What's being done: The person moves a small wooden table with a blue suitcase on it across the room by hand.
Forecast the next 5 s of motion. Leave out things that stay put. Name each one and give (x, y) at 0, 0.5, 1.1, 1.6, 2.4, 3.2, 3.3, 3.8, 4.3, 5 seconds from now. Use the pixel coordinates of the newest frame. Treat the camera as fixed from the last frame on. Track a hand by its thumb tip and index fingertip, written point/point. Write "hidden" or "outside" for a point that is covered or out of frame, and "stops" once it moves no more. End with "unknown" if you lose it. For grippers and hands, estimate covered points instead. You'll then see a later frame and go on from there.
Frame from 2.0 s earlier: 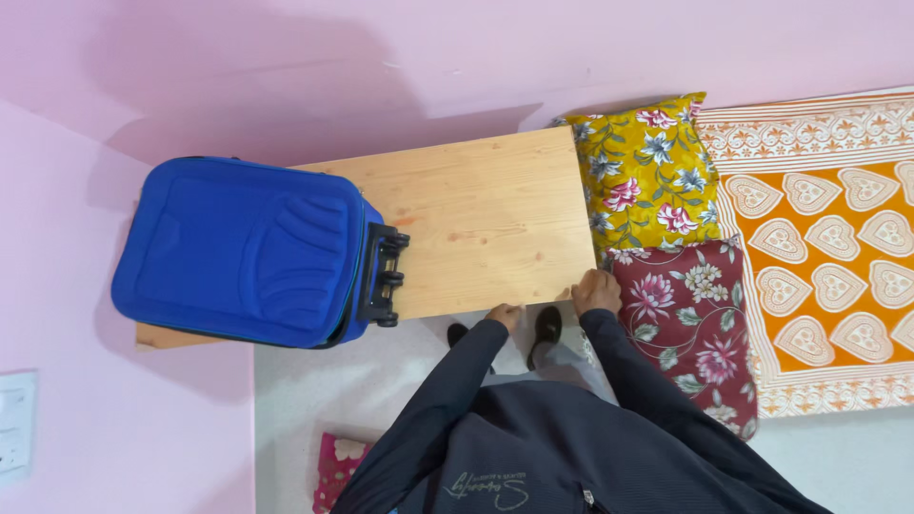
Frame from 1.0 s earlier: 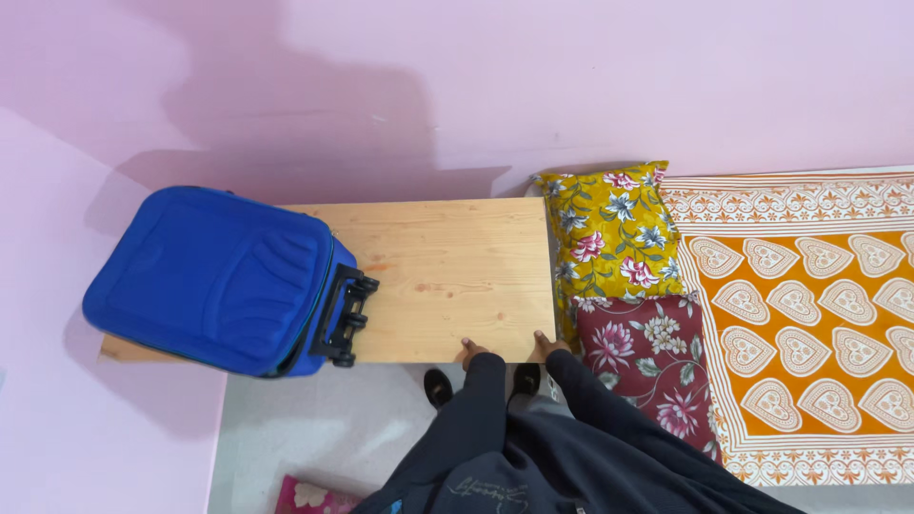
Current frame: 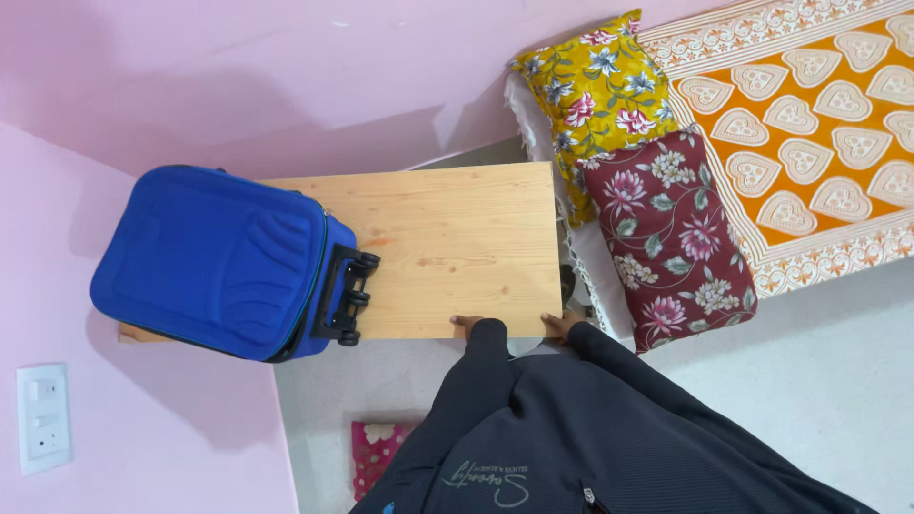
small wooden table: (378, 254) (376, 259) (384, 268) (378, 285) (391, 292) (382, 287) (396, 285) (410, 278) (416, 278) (420, 288)
blue suitcase: (217, 263) (218, 264) (223, 268) (237, 274) (235, 293) (248, 297) (277, 301) (288, 293) (290, 299) (272, 300)
left hand: (468, 281)/(472, 300) (459, 300)/(460, 319) (450, 315)/(444, 329) (513, 323)/(510, 325) (500, 382)/(517, 383) (511, 383)/(501, 390) (517, 383)/(507, 389) (558, 372)/(536, 377) (565, 373)/(560, 367) (519, 419)/(513, 411)
right hand: (536, 309)/(546, 318) (531, 318)/(549, 331) (547, 235)/(562, 206) (505, 189)/(522, 167) (529, 259)/(544, 216) (492, 411)/(484, 400) (503, 404)/(499, 393) (535, 397)/(524, 382) (543, 397)/(533, 386) (496, 411)/(461, 385)

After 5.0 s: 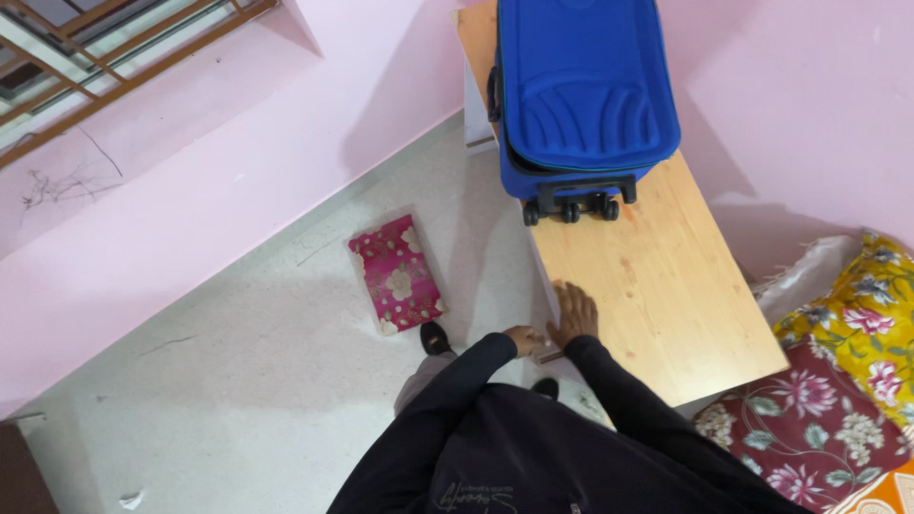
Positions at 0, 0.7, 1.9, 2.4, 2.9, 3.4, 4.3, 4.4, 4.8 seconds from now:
small wooden table: (617, 214) (617, 214) (617, 214) (598, 195) (596, 187) (593, 206) (573, 220) (580, 220) (577, 209)
blue suitcase: (583, 83) (583, 83) (583, 83) (589, 77) (590, 77) (578, 89) (539, 113) (544, 111) (543, 99)
left hand: (555, 346)/(549, 340) (459, 238)/(461, 242) (485, 56)/(495, 39) outside/(485, 5) outside/(486, 8) (500, 2)/(473, 14) (450, 29)/(431, 39) (452, 31)/(433, 39) (449, 39)/(433, 47)
right hand: (547, 323)/(560, 283) (510, 280)/(566, 246) (547, 177)/(559, 193) (498, 85)/(494, 89) (500, 86)/(497, 86) (509, 166)/(500, 175) (486, 184)/(478, 190) (484, 171)/(475, 176) (471, 148)/(467, 140)

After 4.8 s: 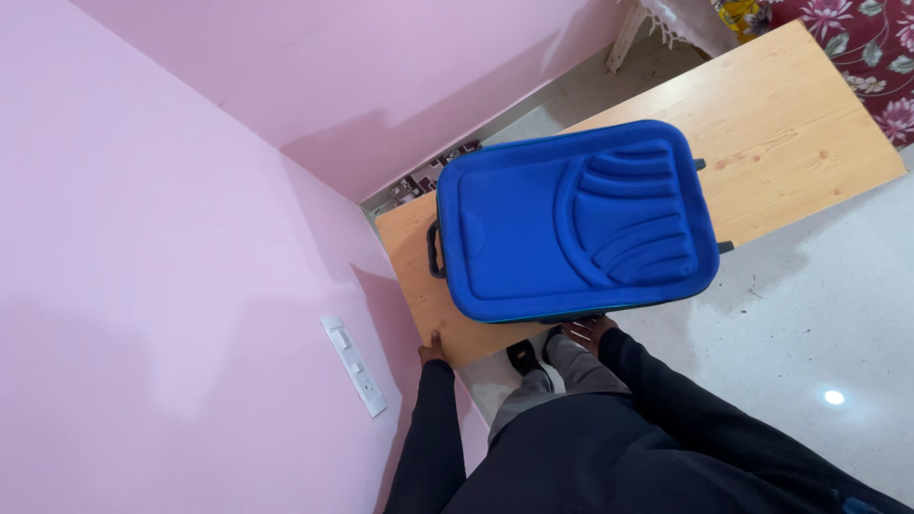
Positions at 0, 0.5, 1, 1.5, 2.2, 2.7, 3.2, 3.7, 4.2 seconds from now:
small wooden table: (636, 197) (635, 203) (663, 221) (697, 256) (704, 271) (695, 283) (689, 286) (707, 298) (698, 334)
blue suitcase: (576, 223) (573, 219) (600, 250) (642, 298) (661, 317) (668, 322) (669, 331) (681, 362) (674, 402)
left hand: (437, 322)/(429, 339) (433, 323)/(428, 341) (466, 368)/(458, 385) (528, 440)/(513, 454) (565, 480)/(534, 480) (573, 478)/(548, 475) (561, 475)/(554, 476) (568, 499)/(563, 500) outside
right hand: (590, 305)/(571, 308) (584, 304)/(570, 306) (613, 330)/(602, 334) (671, 371)/(654, 373) (690, 391)/(668, 387) (665, 404)/(642, 406) (646, 407)/(644, 399) (655, 434)/(646, 426) (664, 451)/(647, 454)

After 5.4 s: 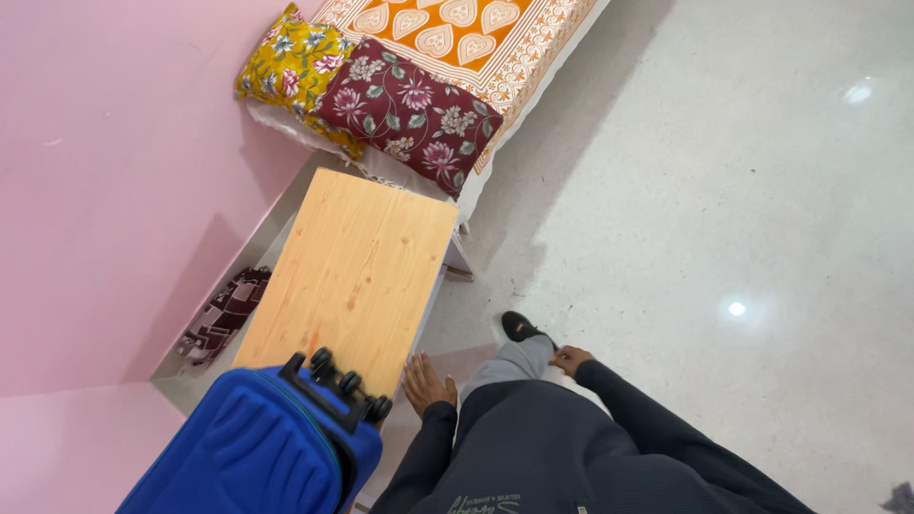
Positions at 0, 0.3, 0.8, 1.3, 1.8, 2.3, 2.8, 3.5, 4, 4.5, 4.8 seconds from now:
small wooden table: (326, 357) (326, 357) (326, 357) (314, 356) (316, 351) (319, 358) (346, 361) (360, 363) (364, 339) (348, 350) (360, 357)
blue suitcase: (257, 454) (257, 454) (257, 454) (242, 442) (242, 445) (237, 451) (254, 475) (276, 471) (302, 442) (260, 463) (275, 474)
left hand: (450, 373)/(420, 344) (466, 270)/(433, 250) (461, 231)/(427, 216) (435, 206)/(445, 242) (422, 218)/(428, 237) (424, 223)/(450, 243) (467, 235)/(478, 259) (470, 248)/(479, 259) (487, 246)/(496, 259) (486, 249)/(482, 241) (500, 269)/(503, 255)
right hand: (543, 355)/(550, 355) (545, 266)/(546, 269) (488, 172)/(491, 177) (453, 134)/(456, 140) (472, 163)/(475, 169) (502, 172)/(506, 177) (499, 156)/(506, 159) (434, 197)/(427, 193) (365, 203)/(359, 188) (363, 209)/(360, 191) (384, 210)/(385, 199)

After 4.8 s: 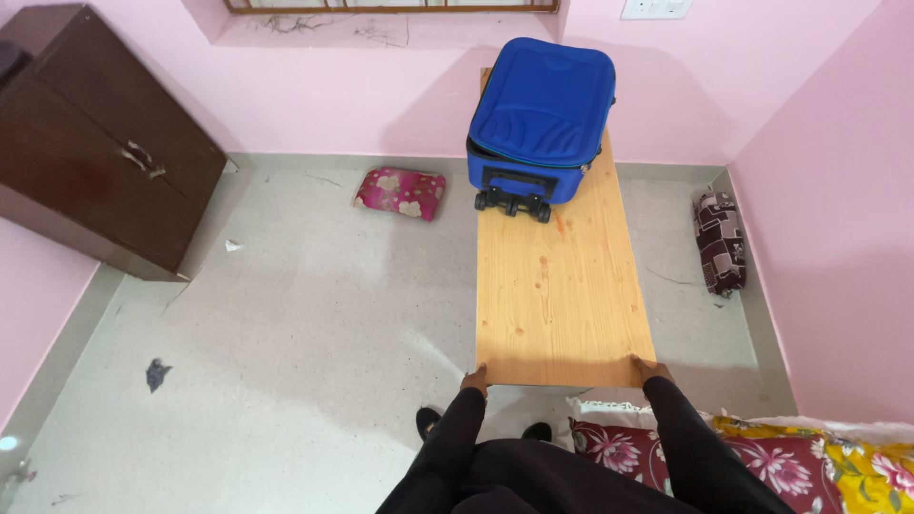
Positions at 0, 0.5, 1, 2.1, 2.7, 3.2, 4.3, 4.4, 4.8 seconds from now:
small wooden table: (554, 228) (513, 243) (489, 247) (492, 248) (510, 278) (507, 292) (453, 311) (453, 307) (459, 303)
blue suitcase: (540, 114) (514, 128) (497, 127) (497, 134) (503, 168) (496, 178) (451, 203) (454, 200) (463, 193)
left hand: (484, 350)/(491, 372) (407, 351)/(414, 377) (384, 339)/(383, 372) (403, 342)/(380, 355) (434, 398)/(407, 407) (433, 416)/(406, 424) (367, 420)/(342, 415) (366, 420)/(342, 415) (357, 419)/(345, 421)
right hand: (624, 347)/(638, 368) (555, 376)/(583, 393) (524, 380)/(554, 401) (520, 400)/(546, 400) (568, 439)/(572, 448) (571, 441)/(592, 458) (496, 464)/(520, 484) (496, 464)/(521, 485) (494, 474)/(511, 492)

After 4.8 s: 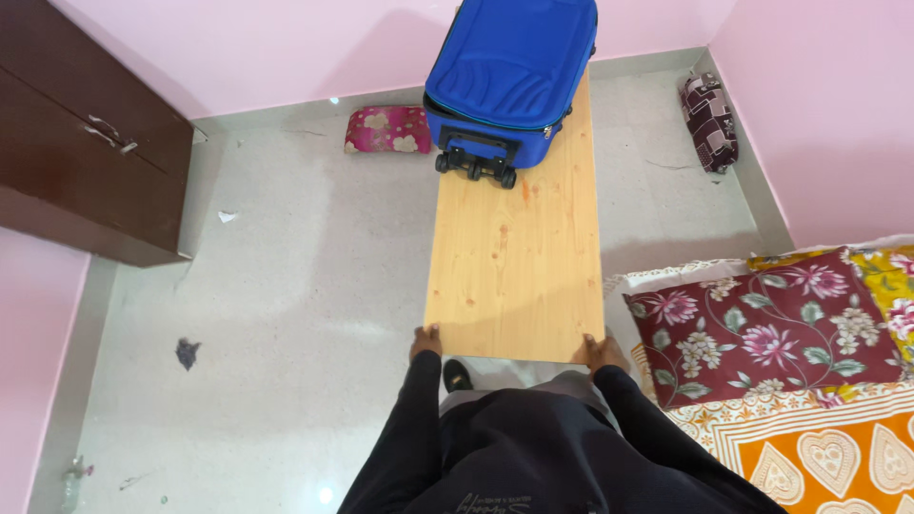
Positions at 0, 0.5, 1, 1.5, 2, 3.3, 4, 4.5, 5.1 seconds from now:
small wooden table: (517, 188) (552, 204) (565, 217) (544, 211) (555, 208) (555, 208) (555, 208) (532, 217) (519, 215)
blue suitcase: (510, 71) (541, 90) (550, 101) (523, 90) (524, 81) stops
left hand: (439, 317)/(423, 324) (481, 336)/(453, 349) (513, 359)/(488, 370) (501, 388)/(481, 372) (296, 374)/(295, 380) (280, 161)/(278, 162) (393, 33)/(391, 33) (449, 16)/(462, 22) (488, 4)/(502, 28)
right hand: (585, 329)/(599, 344) (624, 342)/(639, 344) (654, 352)/(664, 357) (659, 353)/(679, 349) (475, 312)/(508, 296) (407, 85)/(424, 60) (434, 37)/(457, 19) (455, 30)/(480, 26) (467, 0)/(480, 30)

